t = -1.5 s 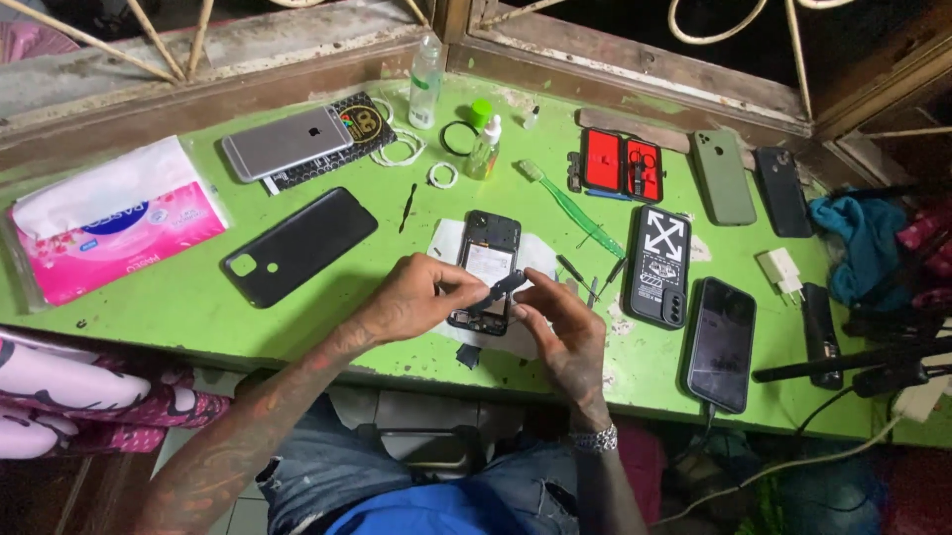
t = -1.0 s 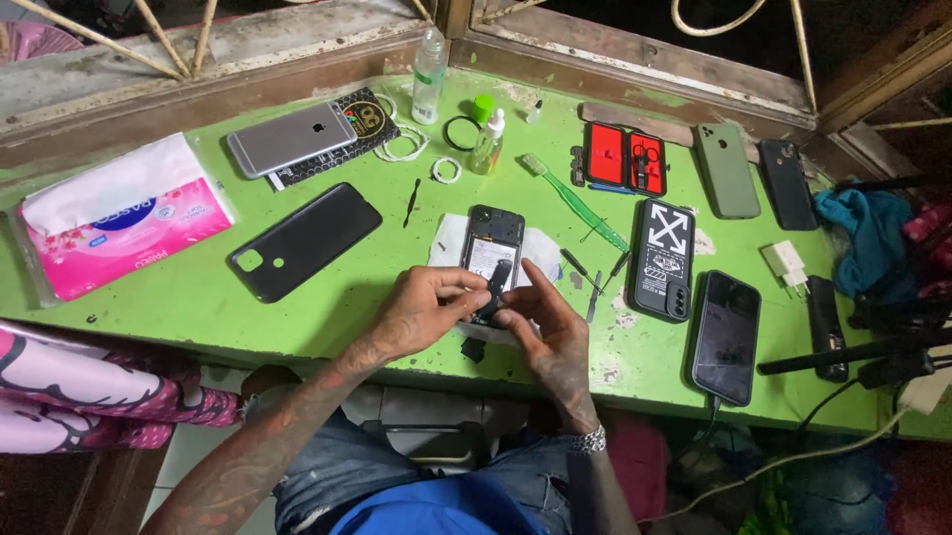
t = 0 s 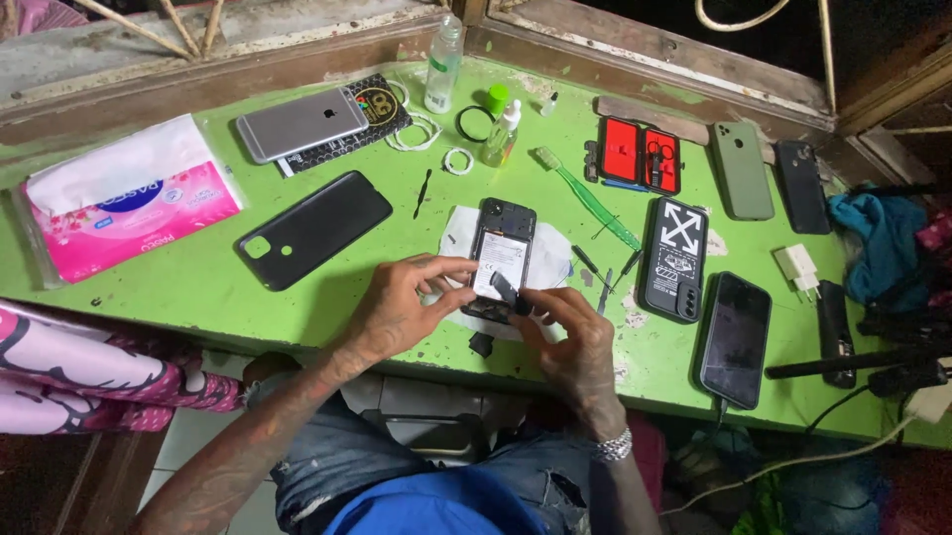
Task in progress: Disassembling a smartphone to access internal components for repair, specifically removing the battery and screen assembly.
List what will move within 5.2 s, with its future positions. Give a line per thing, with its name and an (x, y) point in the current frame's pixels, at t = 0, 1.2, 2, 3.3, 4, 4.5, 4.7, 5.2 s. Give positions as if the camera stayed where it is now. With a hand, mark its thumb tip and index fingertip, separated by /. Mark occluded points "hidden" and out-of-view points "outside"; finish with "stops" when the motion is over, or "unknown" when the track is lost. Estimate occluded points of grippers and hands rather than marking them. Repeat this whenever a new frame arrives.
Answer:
small black plastic phone bottom cover: (509, 293) (490, 310) stops
left hand: (475, 294)/(477, 265) (463, 310)/(470, 298) (470, 315)/(472, 308) stops
right hand: (519, 321)/(522, 293) (512, 329)/(506, 303) (526, 335)/(546, 312) (528, 289)/(512, 285) (521, 327)/(518, 315) stops

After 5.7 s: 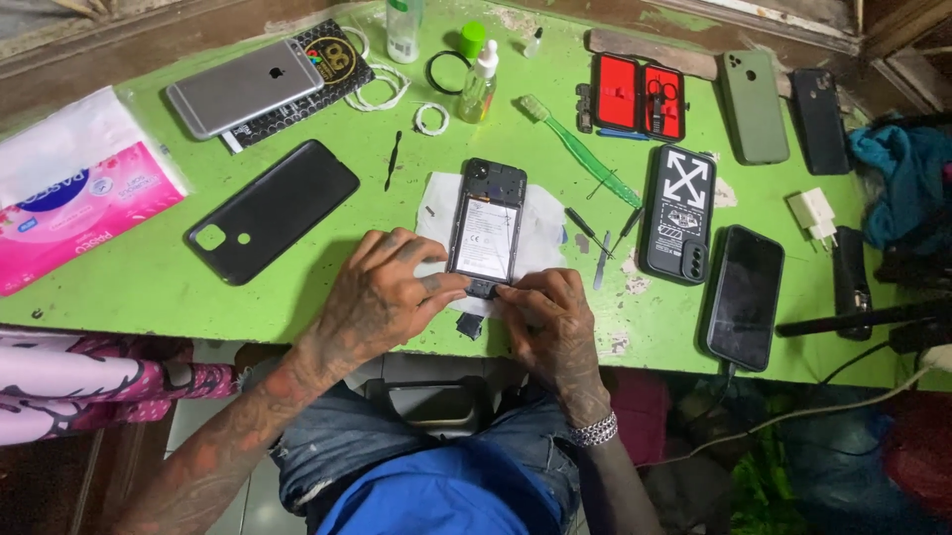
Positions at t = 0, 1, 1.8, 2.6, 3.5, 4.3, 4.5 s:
small black precision screwdriver: (585, 227) (585, 227) (585, 227) (579, 211) (609, 176) stops
left hand: (463, 294)/(451, 282) (463, 295)/(464, 286) (461, 298)/(457, 292) (476, 298)/(457, 291) (478, 299)/(470, 295) stops
right hand: (507, 299)/(500, 293) (518, 311)/(504, 292) (601, 222)/(601, 214) (578, 221)/(582, 215) (634, 157)/(633, 146) (609, 161)/(627, 150) (609, 161)/(629, 150)

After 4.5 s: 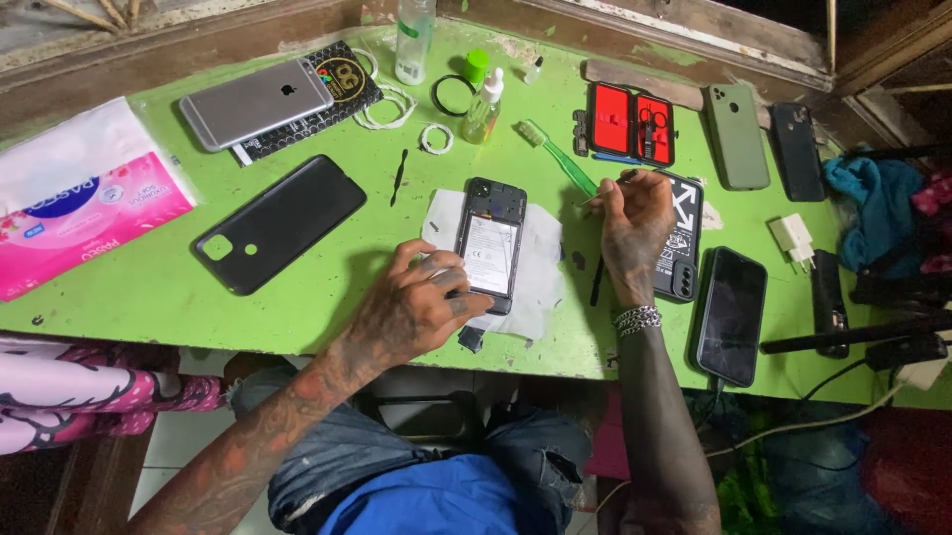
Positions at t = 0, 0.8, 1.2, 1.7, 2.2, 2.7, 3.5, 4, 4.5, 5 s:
small black precision screwdriver: (604, 193) (539, 279) (536, 281) (534, 283) (533, 283) (523, 293) (510, 303) (508, 306) (511, 304) (515, 301)
left hand: (482, 310)/(476, 304) (475, 304)/(496, 298) (473, 306)/(494, 299) (481, 308)/(496, 300) (479, 308)/(495, 299) (479, 311)/(488, 304) (475, 306)/(471, 306) (472, 304)/(461, 306) (475, 306)/(471, 308) (478, 310)/(470, 307)
right hand: (608, 181)/(627, 172) (534, 278)/(548, 254) (529, 284)/(546, 257) (531, 286)/(547, 259) (529, 289)/(543, 263) (516, 298)/(538, 273) (523, 293)/(540, 288) (512, 297)/(537, 296) (527, 297)/(540, 290) (520, 300)/(542, 298)

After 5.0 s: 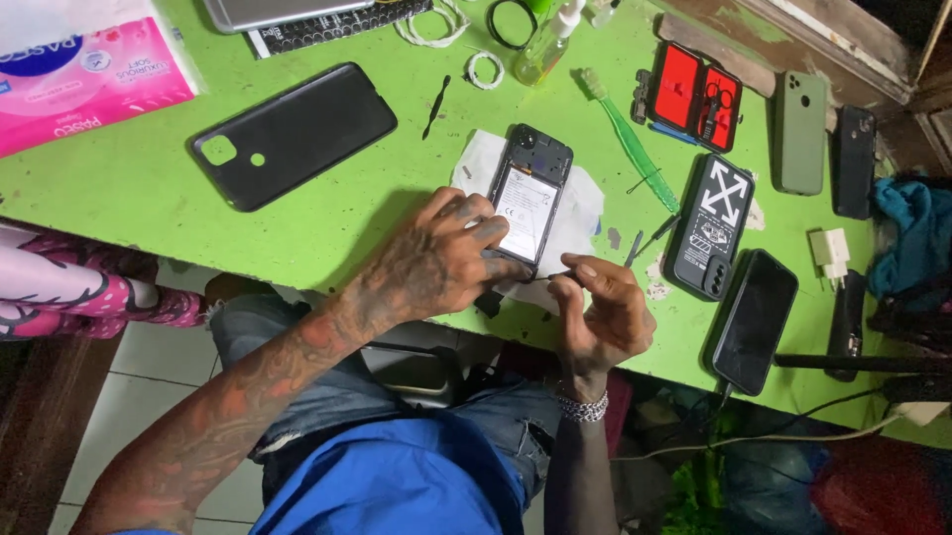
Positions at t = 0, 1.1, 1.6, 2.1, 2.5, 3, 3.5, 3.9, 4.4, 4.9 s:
small black precision screwdriver: (559, 275) (556, 273) (552, 273) (557, 274) (554, 274) (553, 277) (551, 274) (557, 278) (632, 252) hidden
left hand: (503, 275)/(496, 271) (504, 271)/(490, 269) (500, 272)/(493, 269) (500, 271)/(492, 269) (499, 271)/(492, 268) (506, 273)/(486, 267) (500, 271)/(484, 269) (505, 271)/(494, 270) (504, 279)/(516, 275) (509, 275)/(517, 271)
right hand: (556, 273)/(581, 275) (557, 269)/(568, 269) (557, 269)/(575, 264) (557, 273)/(572, 274) (555, 271)/(572, 276) (548, 268)/(569, 269) (547, 270)/(561, 266) (542, 269)/(565, 271) (624, 252)/(639, 242) (597, 226)/(608, 218)

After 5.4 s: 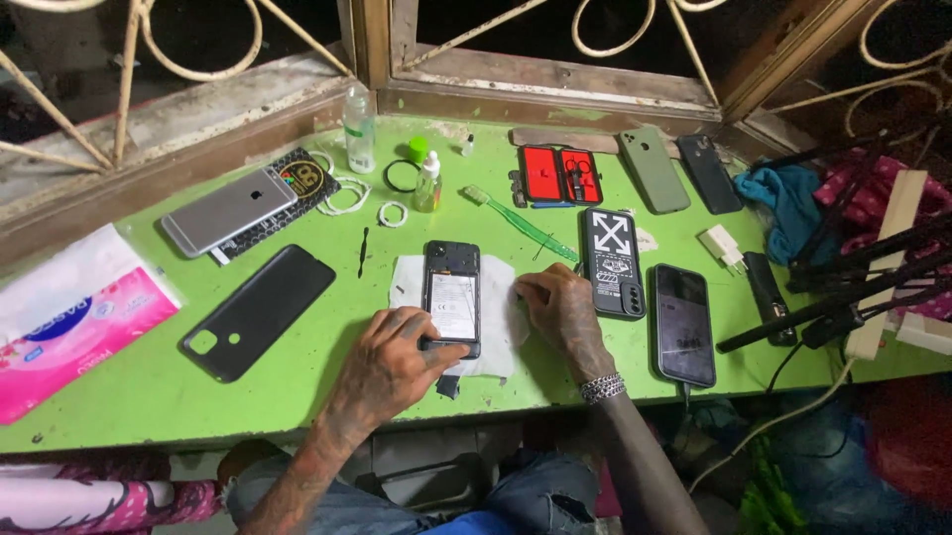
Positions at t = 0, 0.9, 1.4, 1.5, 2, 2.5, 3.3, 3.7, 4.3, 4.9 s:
left hand: (454, 361)/(460, 357) (452, 361)/(455, 359) (453, 362)/(434, 355) (453, 361)/(433, 355) (450, 360)/(433, 350) (428, 344)/(438, 339) (423, 331)/(428, 322) (428, 333)/(433, 326) (434, 342)/(436, 338) (430, 344)/(440, 334)
right hand: (520, 288)/(519, 283) (529, 252)/(525, 248) (526, 248)/(525, 246) (526, 247)/(525, 246) (548, 245)/(549, 241) (528, 287)/(524, 278) (467, 317)/(463, 310) (439, 329)/(433, 328) (430, 334)/(426, 334) (441, 322)/(440, 322)

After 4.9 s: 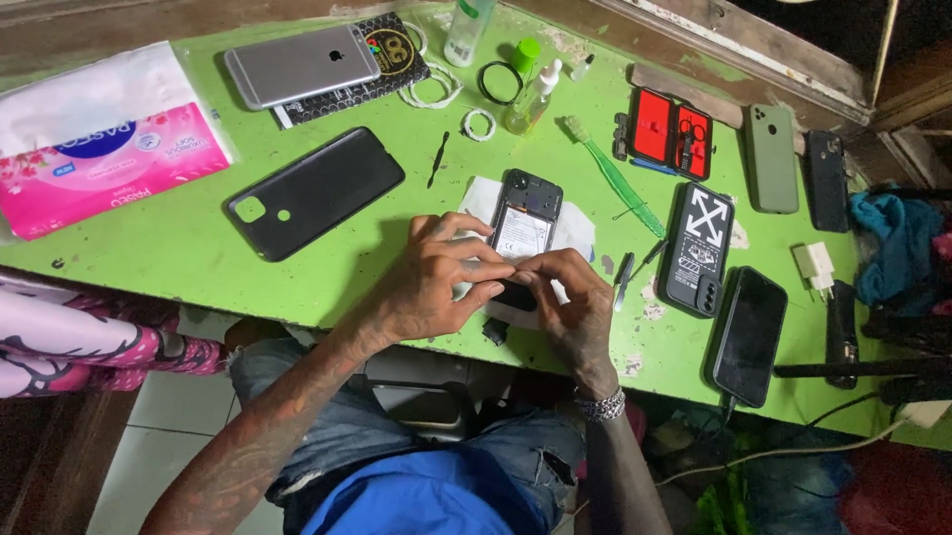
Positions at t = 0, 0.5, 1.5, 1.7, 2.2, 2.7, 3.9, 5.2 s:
left hand: (497, 285)/(510, 279) (488, 295)/(492, 292) (492, 294)/(491, 288) (491, 293)/(488, 290) stops
right hand: (518, 266)/(518, 266) (563, 263)/(562, 265) (527, 307)/(524, 304) (530, 302)/(523, 301) (516, 299)/(509, 296) (511, 301)/(511, 298) (514, 312)/(518, 291) (612, 253)/(628, 258)

